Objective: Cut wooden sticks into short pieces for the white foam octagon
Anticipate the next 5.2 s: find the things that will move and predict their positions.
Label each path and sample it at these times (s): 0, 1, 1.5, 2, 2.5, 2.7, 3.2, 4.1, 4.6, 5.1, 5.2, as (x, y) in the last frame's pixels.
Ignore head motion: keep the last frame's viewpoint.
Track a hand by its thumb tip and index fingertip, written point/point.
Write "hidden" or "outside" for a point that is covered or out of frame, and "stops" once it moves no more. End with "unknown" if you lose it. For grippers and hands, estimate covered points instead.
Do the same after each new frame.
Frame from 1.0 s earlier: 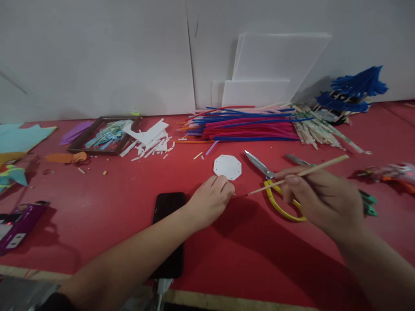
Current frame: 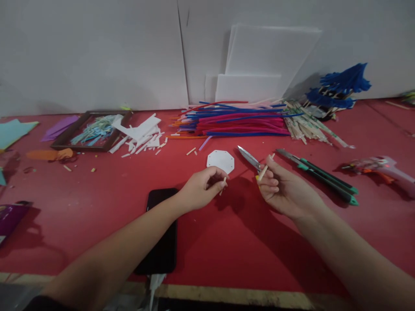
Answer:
long wooden stick: (266, 168) (254, 165) (244, 172) (218, 175) (241, 159) (234, 167) (244, 170) (248, 181) (244, 171) stops
scissors with yellow and red handles: (263, 173) (263, 173) (263, 173) (263, 173) (263, 173) (263, 173) (263, 173) (263, 173) (265, 176) (289, 174) (301, 179)
left hand: (224, 184)/(225, 182) (228, 194)/(229, 189) (231, 198)/(229, 193) (227, 194)/(226, 193) (222, 193)/(229, 190) (223, 193)/(224, 193) (223, 195)/(231, 176) (232, 199)/(227, 184) (232, 199)/(229, 194) (232, 199)/(228, 198) (232, 199)/(228, 198)
right hand: (262, 155)/(269, 170) (233, 183)/(237, 191) (234, 191)/(229, 194) (230, 195)/(229, 191) (235, 192)/(230, 191) (233, 192)/(230, 194) (230, 193)/(229, 197) (228, 198)/(228, 196) (267, 184)/(273, 183) (287, 176)/(297, 174) (296, 183)/(309, 181)

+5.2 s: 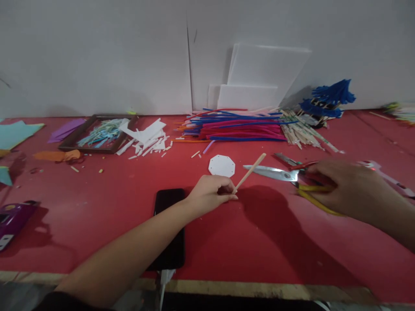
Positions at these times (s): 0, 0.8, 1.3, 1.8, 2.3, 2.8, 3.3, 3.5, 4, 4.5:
long wooden stick: (249, 173) (252, 179) (250, 178) (250, 177) (249, 172) (281, 123) (262, 138) (260, 139) (254, 142) (278, 127)
scissors with yellow and red handles: (300, 179) (289, 204) (287, 204) (286, 203) (285, 202) (288, 184) (280, 196) (284, 197) (281, 201) (290, 190)
short wooden stick piece: hidden hidden hidden hidden hidden hidden (229, 177) (231, 173) (227, 178) (215, 180)
left hand: (236, 198)/(232, 197) (230, 198)/(233, 199) (232, 198)/(232, 199) (231, 198)/(231, 198) (232, 196)/(231, 197) (233, 185)/(228, 174) (232, 177)/(228, 177) (233, 177)/(228, 168) (233, 184)/(227, 171) (228, 195)/(228, 186)
right hand: (295, 183)/(307, 182) (284, 208)/(292, 201) (287, 209)/(287, 208) unknown

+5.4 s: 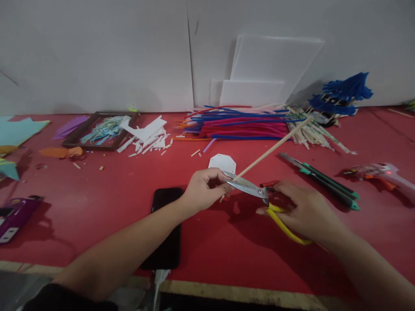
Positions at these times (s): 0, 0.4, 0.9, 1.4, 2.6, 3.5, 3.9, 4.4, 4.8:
long wooden stick: (268, 153) (294, 172) (286, 165) (298, 172) (301, 174) (306, 180) (310, 180) (307, 175) (304, 183)
scissors with yellow and red handles: (269, 199) (261, 204) stops
left hand: (238, 188)/(228, 186) (244, 200)/(236, 196) (243, 200)/(236, 196) (243, 200)/(238, 196) (247, 200)/(240, 199) (247, 201)/(239, 200) (244, 197)/(239, 201) (243, 199)/(239, 204) (238, 194)/(236, 205)
right hand: (258, 203)/(267, 196) (251, 206)/(257, 199) (257, 206)/(257, 196) (249, 205)/(260, 197) (251, 206)/(260, 200) (251, 203)/(260, 196) (251, 204)/(263, 199) (256, 207)/(264, 202) (249, 205)/(262, 198)

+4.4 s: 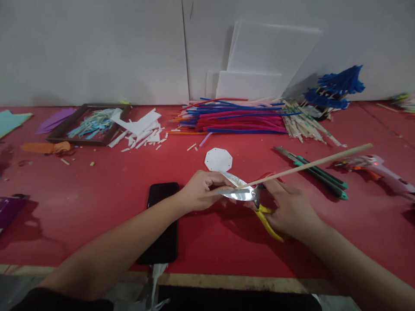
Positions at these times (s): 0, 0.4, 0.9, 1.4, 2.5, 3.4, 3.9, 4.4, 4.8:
long wooden stick: (301, 167) (298, 175) (293, 165) (223, 122) (268, 199) (265, 202) (265, 203) (264, 201) (264, 196)
scissors with yellow and red handles: (258, 199) (257, 196) (257, 196) (267, 178) (279, 174) stops
left hand: (239, 192)/(235, 197) (235, 187)/(232, 198) (233, 189)/(234, 196) (216, 159)/(212, 165) (226, 194)/(230, 196) (226, 196)/(227, 195) (225, 197)/(225, 194) (227, 195)/(226, 194) (233, 188)/(230, 190)
right hand: (251, 200)/(259, 194) (244, 198)/(257, 191) (247, 198)/(257, 190) (256, 183)/(266, 179) (250, 196)/(242, 197) (244, 197)/(241, 200) (245, 197)/(242, 200) (245, 194)/(241, 197) (246, 190)/(241, 190)

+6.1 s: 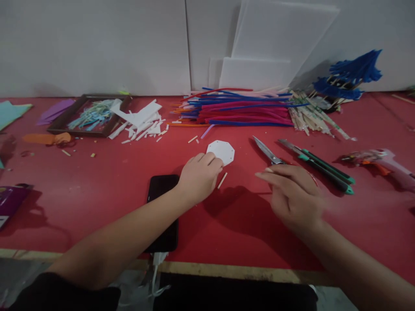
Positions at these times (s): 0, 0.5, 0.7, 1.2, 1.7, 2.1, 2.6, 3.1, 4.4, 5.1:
long wooden stick: (298, 195) (323, 201) (330, 192) (289, 178) (278, 191) (272, 186) (267, 185) (251, 173) (248, 185) (251, 182)
short wooden stick piece: (222, 181) (226, 178) (229, 181) (227, 170) (238, 186) hidden hidden hidden hidden hidden
left hand: (217, 168)/(218, 169) (227, 181)/(222, 178) (226, 183)/(222, 180) (220, 168)/(222, 167) (233, 189)/(235, 184) (233, 189)/(239, 180) (231, 187)/(236, 183) (229, 186)/(232, 185) (232, 190)/(242, 176) (232, 191)/(238, 181)
right hand: (273, 179)/(253, 175) (282, 169)/(274, 158) (279, 169)/(263, 169) (251, 177)/(253, 180) (241, 186)/(239, 188) (242, 186)/(237, 189) (243, 191)/(236, 190) (244, 186)/(238, 186) (238, 190)/(235, 191) (238, 188)/(234, 190)

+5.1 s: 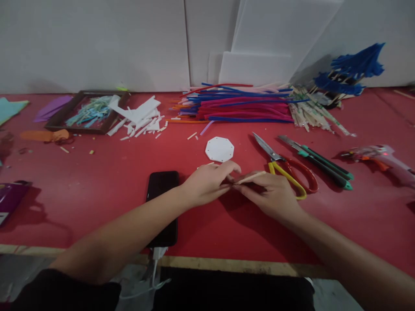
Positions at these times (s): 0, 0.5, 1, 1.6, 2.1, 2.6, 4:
scissors with yellow and red handles: (283, 163) (283, 163) (283, 163) (283, 163) (282, 174) (290, 197) (280, 195)
left hand: (231, 187)/(237, 177) (233, 188)/(239, 176) (232, 188)/(241, 165) (237, 189)/(230, 175) (235, 191)/(228, 175) (232, 189)/(229, 175) (241, 190)/(230, 175)
right hand: (237, 184)/(233, 186) (237, 184)/(233, 187) (235, 185)/(232, 187) (280, 166)/(286, 157) (284, 177)/(291, 175) (286, 204)/(298, 201) (276, 199)/(291, 196)

